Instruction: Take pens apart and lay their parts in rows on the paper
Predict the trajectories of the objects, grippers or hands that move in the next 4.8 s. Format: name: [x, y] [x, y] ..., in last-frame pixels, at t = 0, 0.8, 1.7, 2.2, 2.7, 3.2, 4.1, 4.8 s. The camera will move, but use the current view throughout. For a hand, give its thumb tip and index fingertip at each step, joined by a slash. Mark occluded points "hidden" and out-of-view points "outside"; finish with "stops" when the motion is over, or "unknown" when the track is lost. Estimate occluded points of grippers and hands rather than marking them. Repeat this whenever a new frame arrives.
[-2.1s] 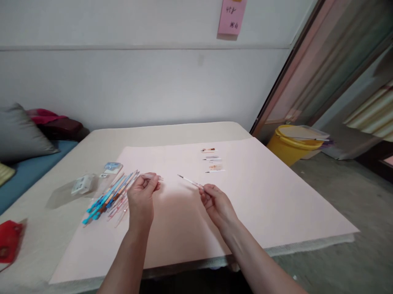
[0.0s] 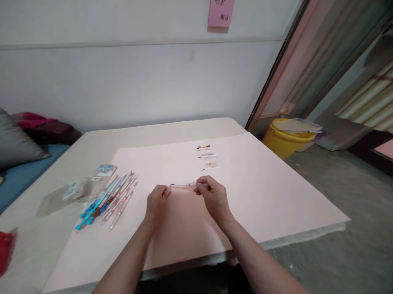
white pen refill with dark tip: [185, 185] [188, 182] [200, 178] [197, 180] stops
translucent pink pen barrel: [168, 189] [172, 187] [177, 188] [181, 189] stops
left hand: [170, 189]/[169, 193] [174, 192]/[173, 179] [177, 191]/[180, 182] [179, 192]/[183, 189] [180, 192]/[183, 190] [180, 193]/[184, 191] [179, 192]/[182, 191] [183, 192]/[185, 196]
right hand: [198, 184]/[198, 186] [201, 182]/[208, 177] [200, 177]/[198, 182] [199, 177]/[198, 182] [195, 181]/[193, 185] stops

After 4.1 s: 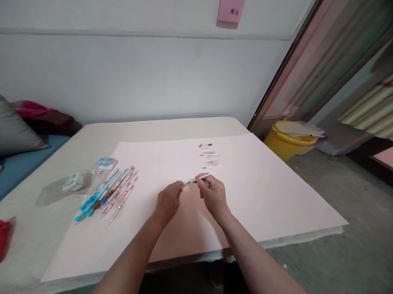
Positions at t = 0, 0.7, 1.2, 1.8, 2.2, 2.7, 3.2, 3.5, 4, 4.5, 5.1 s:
white pen refill with dark tip: [198, 178] [199, 179] [198, 180] [210, 173] [208, 176] [205, 179] [193, 189] [192, 189] [190, 189] [187, 189] [190, 184]
translucent pink pen barrel: [184, 185] [184, 188] [184, 189] [172, 180] [168, 180] [168, 180] [169, 183] [170, 183] [169, 183] [170, 184] [165, 181]
left hand: [180, 188]/[184, 187] [184, 188]/[186, 193] [183, 190]/[188, 190] [176, 183]/[178, 184] [173, 183]/[173, 188] [172, 181]/[172, 186] [167, 180]/[167, 181] [169, 181]/[169, 182] [174, 183]/[170, 183] [174, 184]/[172, 180] [167, 181]/[166, 176]
right hand: [198, 179]/[196, 182] [201, 177]/[198, 183] [199, 181]/[197, 185] [211, 173]/[208, 178] [209, 174]/[207, 179] [203, 181]/[205, 181] [195, 189]/[190, 187] [193, 190]/[189, 187] [192, 189]/[193, 188] [188, 188]/[189, 189] [195, 184]/[194, 185]

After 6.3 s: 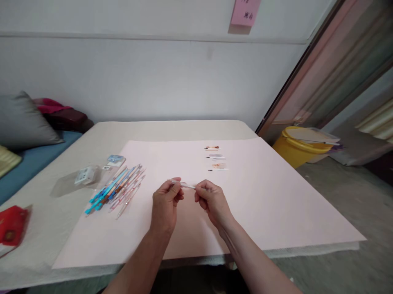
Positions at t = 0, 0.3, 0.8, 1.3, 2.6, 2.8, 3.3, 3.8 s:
white pen refill with dark tip: [192, 187] [192, 187] [187, 192] [185, 191] [187, 193] [188, 192] [187, 188] [207, 173]
translucent pink pen barrel: [178, 183] [178, 183] [177, 185] [173, 183] [178, 185] [178, 185] [160, 176] [170, 186]
left hand: [180, 183]/[181, 180] [179, 182]/[180, 177] [180, 183]/[182, 180] [174, 180]/[177, 176] [181, 184]/[182, 184] [178, 182]/[181, 182] [165, 175]/[166, 174] [173, 185]/[173, 188]
right hand: [197, 187]/[199, 192] [196, 187]/[197, 193] [189, 191]/[189, 202] [190, 191]/[189, 199] [189, 193]/[187, 204] [189, 192]/[188, 201] [196, 189]/[195, 196] [213, 181]/[211, 186]

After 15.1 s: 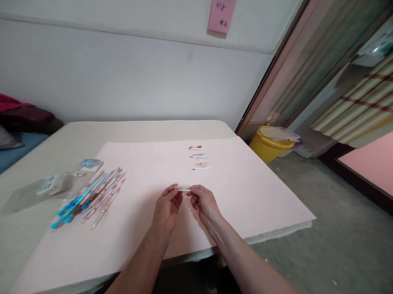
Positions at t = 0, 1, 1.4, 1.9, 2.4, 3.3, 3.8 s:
white pen refill with dark tip: [186, 189] [190, 186] [198, 195] [197, 195] [200, 197] [202, 184] [203, 179]
translucent pink pen barrel: [178, 189] [182, 188] [184, 187] [189, 192] [189, 193] [199, 181] [202, 176]
left hand: [178, 190]/[174, 186] [180, 189]/[177, 187] [180, 189]/[178, 189] [190, 195]/[188, 193] [191, 193]/[189, 192] [192, 193]/[189, 191] [188, 195]/[184, 191]
right hand: [192, 187]/[193, 190] [200, 183]/[200, 184] [202, 185]/[203, 184] [196, 185]/[195, 185] [197, 191]/[195, 190] [196, 198]/[190, 198] [208, 178]/[206, 179]

